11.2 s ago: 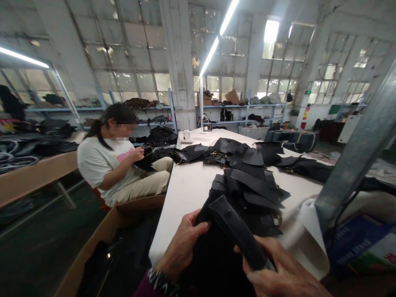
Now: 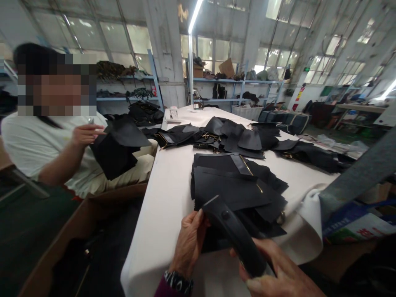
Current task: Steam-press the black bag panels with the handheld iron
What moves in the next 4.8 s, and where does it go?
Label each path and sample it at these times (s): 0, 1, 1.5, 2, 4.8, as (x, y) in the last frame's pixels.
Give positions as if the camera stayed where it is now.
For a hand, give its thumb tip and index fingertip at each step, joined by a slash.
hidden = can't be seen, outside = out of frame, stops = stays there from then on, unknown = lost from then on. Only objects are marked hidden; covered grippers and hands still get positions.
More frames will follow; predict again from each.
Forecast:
black handheld iron: (235, 233) (322, 235) (287, 207) (256, 182) hidden
stack of black zippered bag panels: (226, 202) (207, 204) (226, 208) (221, 208) (245, 187)
left hand: (205, 210)/(207, 220) (246, 203)/(252, 196) (232, 169)/(234, 169) (234, 177)/(234, 169) (105, 243)/(113, 241)
right hand: (250, 286)/(236, 250) (339, 269)/(315, 248) unknown

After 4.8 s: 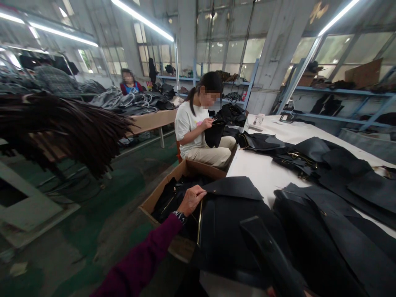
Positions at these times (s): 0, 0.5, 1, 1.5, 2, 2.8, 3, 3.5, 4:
black handheld iron: hidden hidden (253, 266) (305, 280) outside outside outside outside (298, 273)
stack of black zippered bag panels: (234, 224) (237, 229) (265, 245) (252, 263) (253, 285) (258, 276) (256, 277) (270, 287) (269, 281)
left hand: (206, 193)/(209, 195) (203, 185)/(202, 193) (219, 204)/(215, 210) (223, 208)/(219, 213) (218, 231)/(217, 235) (260, 254)/(253, 229) (266, 257)/(258, 231) (256, 226)/(259, 223) (266, 233)/(270, 223)

